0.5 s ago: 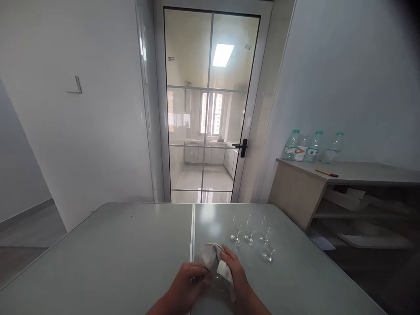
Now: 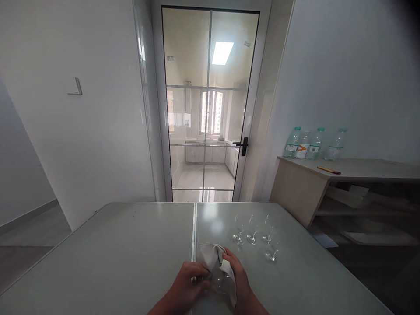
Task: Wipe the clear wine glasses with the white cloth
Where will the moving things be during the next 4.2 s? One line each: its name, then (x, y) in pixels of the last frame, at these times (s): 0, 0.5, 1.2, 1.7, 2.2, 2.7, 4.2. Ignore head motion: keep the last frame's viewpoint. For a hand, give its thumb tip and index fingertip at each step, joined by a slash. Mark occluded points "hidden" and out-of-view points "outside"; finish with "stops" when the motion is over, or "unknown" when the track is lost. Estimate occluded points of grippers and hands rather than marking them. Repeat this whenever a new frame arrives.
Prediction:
white cloth: hidden hidden (216, 268) (220, 277) (211, 284) (208, 274) (243, 273)
clear wine glass: (216, 275) (207, 252) (202, 258) (200, 253) (192, 245) (204, 252) (249, 236)
left hand: (210, 284)/(209, 283) (209, 266)/(210, 269) (207, 265)/(206, 261) (208, 263)/(205, 257) (202, 256)/(198, 251) (205, 262)/(202, 258) (208, 268)/(206, 284)

